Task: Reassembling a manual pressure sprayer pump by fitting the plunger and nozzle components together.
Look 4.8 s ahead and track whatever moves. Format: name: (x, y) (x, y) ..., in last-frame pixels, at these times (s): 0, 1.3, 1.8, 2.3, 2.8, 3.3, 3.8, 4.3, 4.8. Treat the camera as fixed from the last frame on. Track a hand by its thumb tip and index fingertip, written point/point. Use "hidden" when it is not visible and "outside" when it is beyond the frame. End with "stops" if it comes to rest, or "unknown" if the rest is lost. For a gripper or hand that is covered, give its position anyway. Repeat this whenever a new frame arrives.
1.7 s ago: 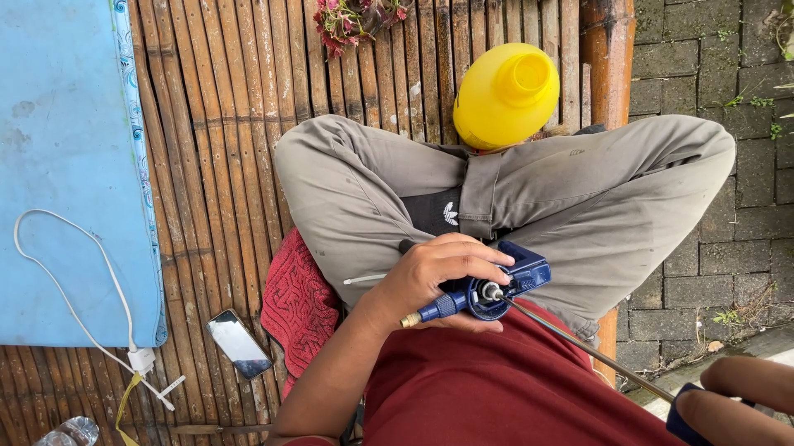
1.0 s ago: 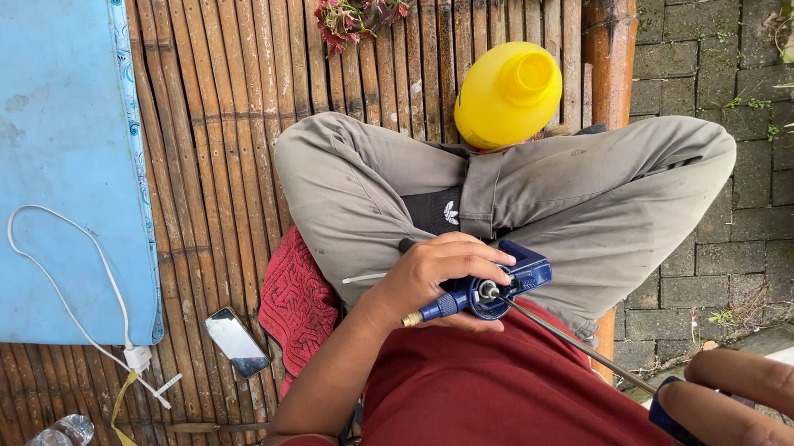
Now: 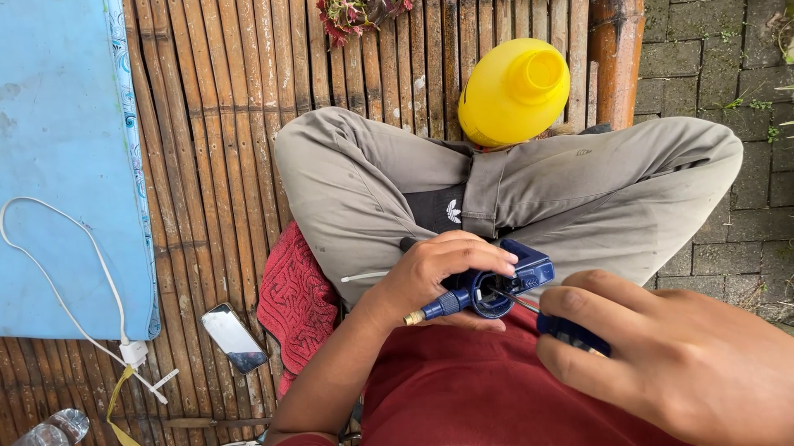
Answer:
blue sprayer head with nozzle and tube: (485, 285) (496, 280) (477, 274) (442, 239) (406, 174) (408, 169) (442, 303) (477, 320) (479, 314)
metal plunger rod with blue knob: (538, 312) (533, 306) (596, 307) (648, 308) (658, 304) (673, 302) (660, 257) (501, 216) (499, 218)
left hand: (506, 332)/(510, 274) (506, 328)/(517, 263) (488, 325)/(503, 257) (457, 279)/(448, 210) (381, 153)/(386, 140) (395, 155)/(391, 139) (473, 354)/(425, 273) (478, 345)/(469, 298) (485, 333)/(471, 293)
right hand: (589, 361)/(557, 346) (560, 353)/(552, 336) unknown

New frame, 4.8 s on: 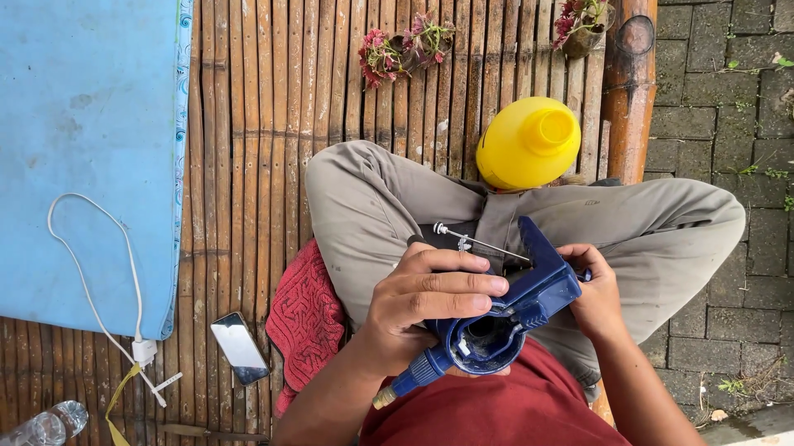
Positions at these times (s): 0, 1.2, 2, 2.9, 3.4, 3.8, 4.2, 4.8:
blue sprayer head with nozzle and tube: (489, 328) (345, 201) (513, 298) (510, 279) (502, 272) (521, 293) (503, 352) (486, 350)
metal plunger rod with blue knob: (511, 254) (503, 256) (576, 288) stops
left hand: (492, 347)/(483, 308) (299, 184)/(336, 163) (517, 320)/(523, 272) (508, 281)/(545, 267) (502, 293)/(518, 246) (538, 323)/(549, 278) (493, 399)/(549, 351) (490, 399)/(528, 364)
right hand: (550, 272)/(558, 255) (517, 284)/(541, 257) (565, 371)/(577, 337) (513, 355)/(514, 308) (639, 309)/(609, 291) (554, 432)/(598, 437) outside/(573, 433) outside

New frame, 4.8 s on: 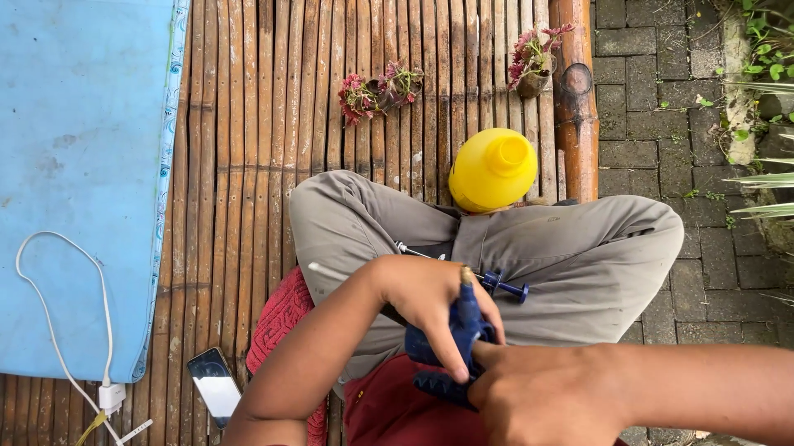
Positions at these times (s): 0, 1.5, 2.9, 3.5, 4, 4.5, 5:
blue sprayer head with nozzle and tube: (457, 341) (472, 290) (537, 281) (530, 293) (535, 290) (530, 292) (528, 303)
left hand: (460, 380)/(495, 353) (450, 274)/(439, 252) (444, 310)/(400, 331) (442, 351)/(397, 359) (425, 335)/(392, 355) (410, 315)/(365, 343) (396, 324)/(356, 336)
right hand: outside/(539, 431) (491, 346)/(495, 324) (569, 264)/(529, 263) (556, 263)/(521, 275) (565, 264)/(529, 268) (553, 261)/(515, 275) (535, 269)/(506, 290)

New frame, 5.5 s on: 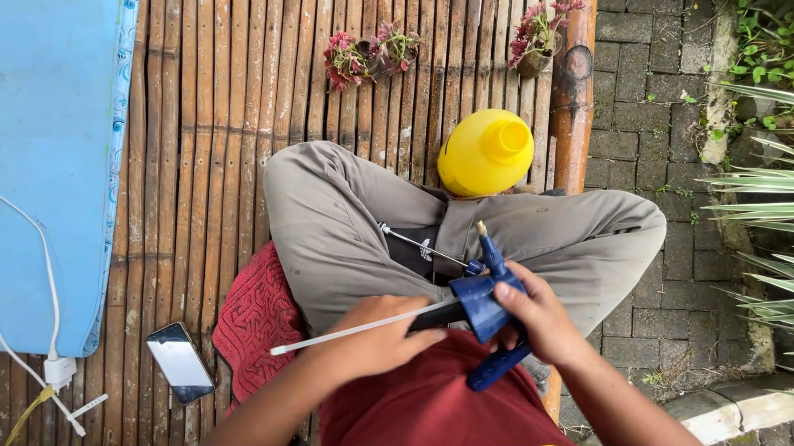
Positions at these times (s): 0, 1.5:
blue sprayer head with nozzle and tube: (486, 304) (522, 369)
left hand: (445, 333)/(422, 325) (460, 345)/(484, 346)
right hand: (496, 287)/(488, 288) (541, 397)/(539, 333)

